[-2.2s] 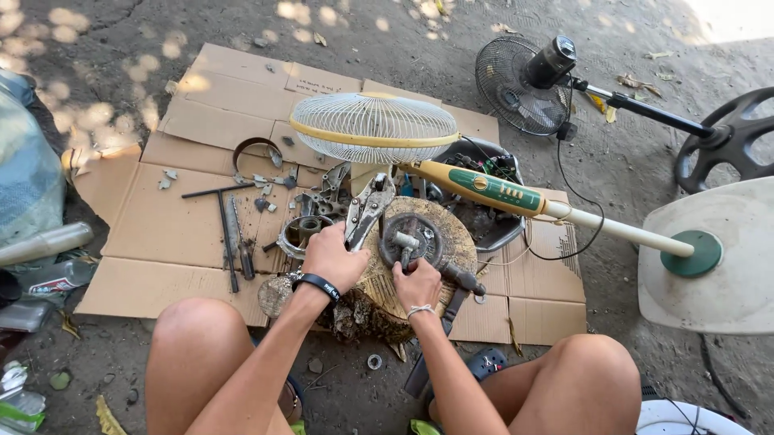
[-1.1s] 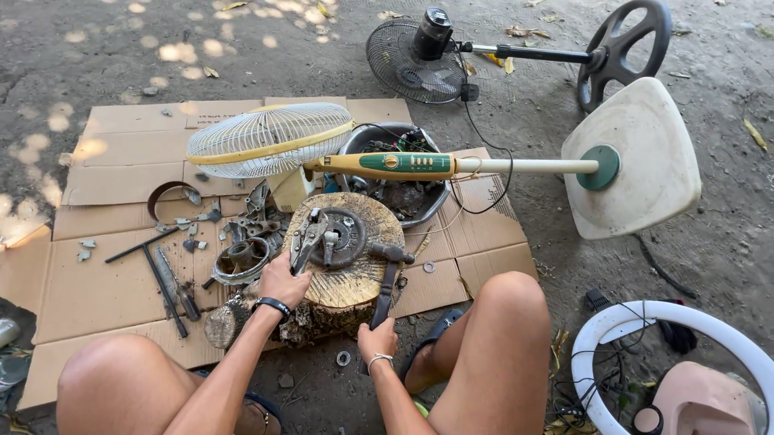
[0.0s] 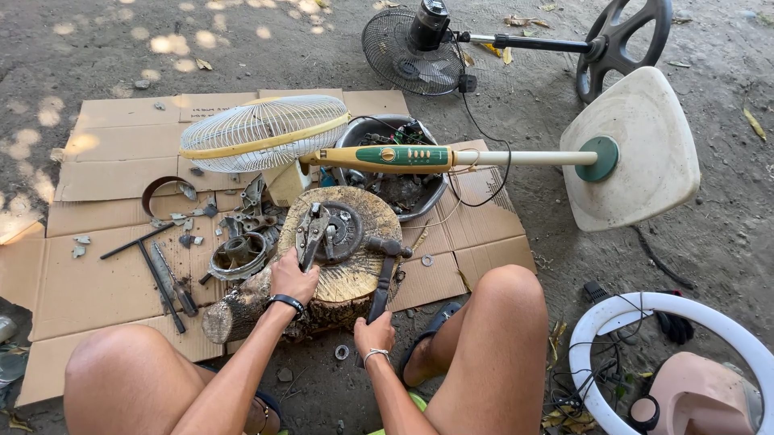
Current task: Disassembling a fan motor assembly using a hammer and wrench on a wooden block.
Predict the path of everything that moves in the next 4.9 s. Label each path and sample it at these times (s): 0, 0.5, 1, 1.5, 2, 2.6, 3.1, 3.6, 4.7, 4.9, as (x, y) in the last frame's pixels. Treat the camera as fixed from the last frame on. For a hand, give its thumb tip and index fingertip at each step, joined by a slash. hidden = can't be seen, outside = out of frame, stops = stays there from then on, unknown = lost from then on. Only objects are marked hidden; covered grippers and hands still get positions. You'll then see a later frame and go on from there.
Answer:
dark ball-peen hammer: (382, 285) (369, 277) (350, 290) (372, 304) (371, 311) (361, 222) (359, 237) (376, 249) (377, 235) (384, 177)
right hand: (365, 321)/(375, 321) (350, 313)/(359, 308) (339, 328)/(351, 328) (362, 322)/(366, 334) (362, 316)/(362, 326) (344, 266)/(359, 269) (359, 268)/(370, 275) (369, 279)/(375, 285) (361, 277)/(374, 275) (363, 239)/(377, 236)

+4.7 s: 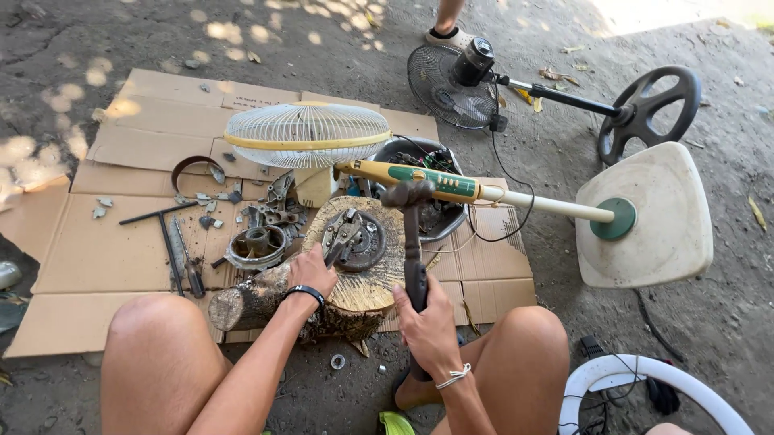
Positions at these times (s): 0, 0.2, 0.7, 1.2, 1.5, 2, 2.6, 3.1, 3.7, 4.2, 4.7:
dark ball-peen hammer: (412, 251) (444, 201) (381, 259) (409, 297) (410, 301) (413, 299) (545, 123) (403, 265) (412, 265) (359, 286) (381, 280)
left hand: (325, 269)/(321, 264) (325, 272)/(320, 265) (312, 273)/(306, 255) (321, 263)/(317, 262) (325, 263)/(323, 260) (325, 265)/(321, 263) (331, 268)/(324, 262) (320, 266)/(311, 262) (331, 263)/(323, 257) (328, 262)/(319, 258) (320, 259)/(313, 249)
right hand: (391, 290)/(402, 290) (416, 256)/(425, 255) (378, 293)/(386, 299) (404, 290)/(403, 297) (411, 289)/(414, 298) (409, 287)/(409, 298) (470, 175)/(480, 181) (397, 303)/(401, 302) (401, 298)/(407, 293) (358, 320)/(360, 317) (374, 309)/(378, 307)

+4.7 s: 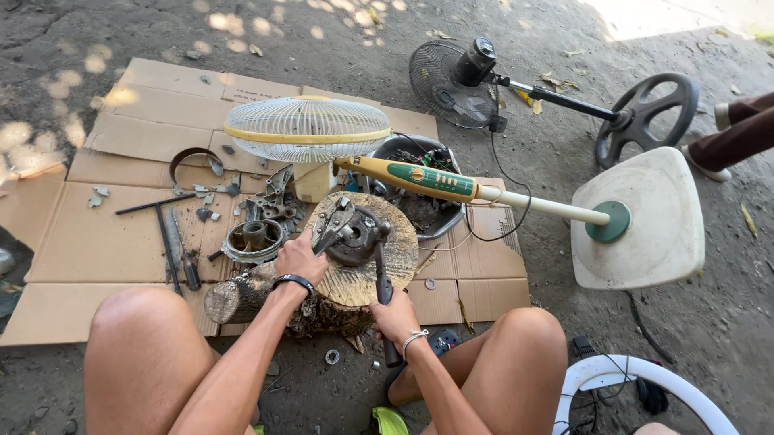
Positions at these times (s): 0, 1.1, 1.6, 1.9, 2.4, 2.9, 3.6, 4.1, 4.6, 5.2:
dark ball-peen hammer: (382, 278) (379, 278) (379, 276) (380, 276) (381, 276) (409, 199) (392, 271) (410, 268) (456, 165) (391, 282)
right hand: (375, 306)/(378, 304) (376, 307)/(378, 301) (374, 308)/(378, 302) (375, 307)/(378, 302) (377, 309)/(380, 303) (397, 252)/(397, 243) (389, 309)/(391, 305) (400, 309)/(404, 303) (418, 203)/(418, 209) (385, 318)/(386, 316)

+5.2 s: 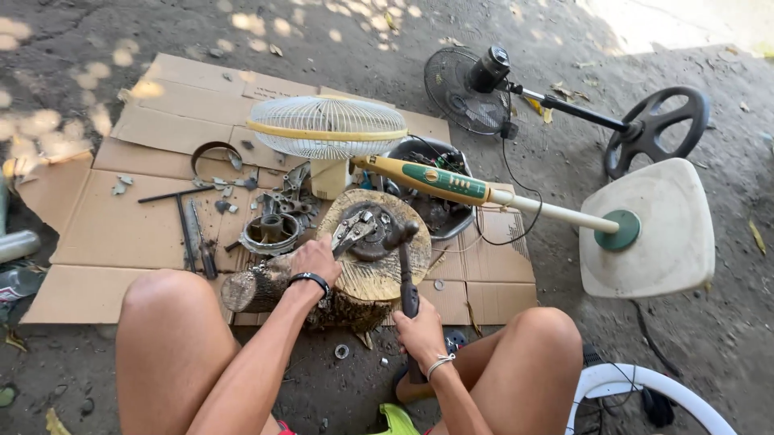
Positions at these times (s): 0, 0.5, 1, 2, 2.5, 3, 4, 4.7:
dark ball-peen hammer: (406, 282) (397, 280) (394, 276) (543, 148) (413, 256) (469, 226) (454, 236) (403, 262)
left hand: (324, 257)/(326, 252) (340, 252)/(335, 245) (333, 257)/(329, 252) (335, 265)/(330, 252) (328, 252)/(327, 248) (341, 262)/(333, 252) (333, 259)/(330, 251) (349, 265)/(332, 252)
right hand: (399, 316)/(401, 315) (389, 313)/(391, 314) (385, 307)/(387, 305) (474, 210)/(492, 203) (408, 294)/(411, 291) (447, 267)/(448, 279) (434, 283)/(443, 269) (407, 303)/(405, 299)

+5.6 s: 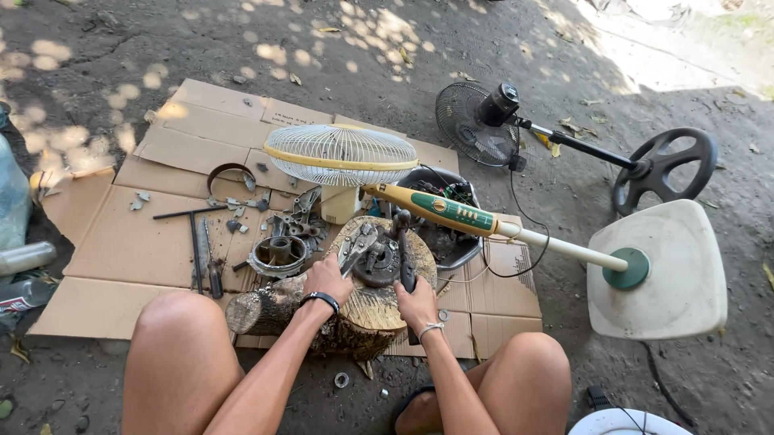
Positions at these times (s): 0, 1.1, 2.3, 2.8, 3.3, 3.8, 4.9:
silver locking pliers: (357, 249) (362, 255) (369, 256) stops
dark ball-peen hammer: (405, 262) (395, 287) (468, 225) (410, 282) (427, 268) (439, 269) (484, 223)
small grey cast-metal motor part: (373, 255) (375, 263) (380, 259) (385, 264) (384, 262) stops
right hand: (398, 285)/(403, 291) (387, 315)/(394, 312) (438, 257)/(437, 260) (409, 322)/(413, 324) (412, 309)/(417, 300) (424, 293)/(425, 303) (450, 251)/(448, 266)

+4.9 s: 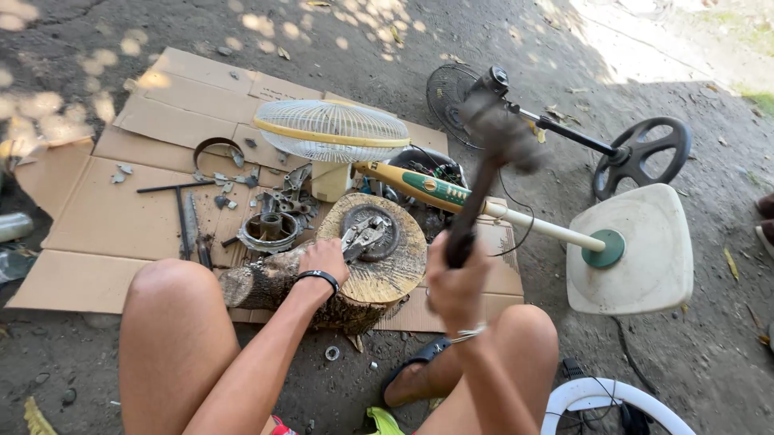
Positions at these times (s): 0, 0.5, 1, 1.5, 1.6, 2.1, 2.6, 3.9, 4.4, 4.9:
silver locking pliers: (362, 238) (362, 238) (342, 230) (347, 241) (345, 234) (353, 236) (338, 240) (333, 229) (342, 237) (343, 235)
dark ball-peen hammer: (474, 203) (412, 277) (404, 276) (398, 264) (400, 266) (390, 281) (405, 276) (397, 281) (397, 276) (396, 250)
left hand: (337, 263)/(334, 256) (334, 269)/(329, 258) (323, 262)/(317, 250) (328, 274)/(328, 268) (328, 268)/(327, 261) (338, 270)/(336, 264) (330, 270)/(325, 266) (334, 264)/(323, 258) (342, 269)/(334, 268) (343, 268)/(340, 266)
right hand: (440, 230)/(437, 245) (403, 311)/(408, 311) (397, 310)/(398, 312) (395, 294)/(395, 295) (396, 295)/(397, 295) (385, 316)/(385, 317) (399, 308)/(402, 309) (397, 315)/(399, 313) (390, 313)/(392, 312) (389, 286)/(394, 278)

